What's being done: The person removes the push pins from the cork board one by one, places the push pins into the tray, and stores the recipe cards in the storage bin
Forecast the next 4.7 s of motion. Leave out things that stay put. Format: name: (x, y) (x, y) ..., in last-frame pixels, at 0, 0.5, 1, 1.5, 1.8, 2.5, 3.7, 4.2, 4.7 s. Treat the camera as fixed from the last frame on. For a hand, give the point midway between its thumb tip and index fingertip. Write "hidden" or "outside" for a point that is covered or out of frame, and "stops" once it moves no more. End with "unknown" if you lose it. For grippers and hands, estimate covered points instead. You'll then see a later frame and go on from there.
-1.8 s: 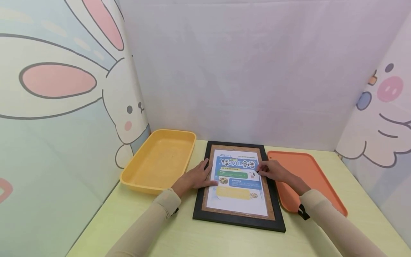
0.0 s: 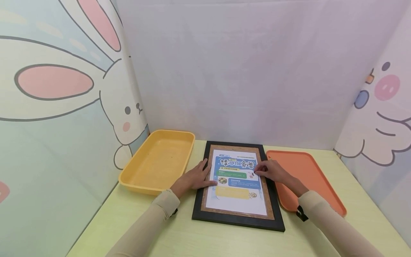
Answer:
blue push pin: (255, 171) (255, 170) (257, 168) (261, 163) (266, 162) (271, 162) stops
right hand: (256, 174) (257, 173) (259, 170) (264, 166) (268, 164) (274, 163) (274, 164) (273, 164) (269, 167)

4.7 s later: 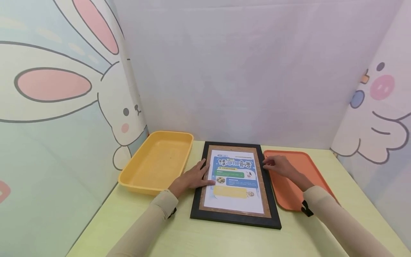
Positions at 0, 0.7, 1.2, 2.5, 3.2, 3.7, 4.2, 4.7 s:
laminated recipe card: (234, 180) (234, 180) (234, 180) (233, 176) (224, 167) (209, 159) (186, 156) (167, 156)
left hand: (212, 175) (212, 174) (212, 174) (209, 166) (199, 158) (184, 150) (161, 148) (143, 148)
right hand: (266, 167) (259, 176) (259, 176) (260, 177) (261, 176) (263, 162) (267, 156) (267, 158)

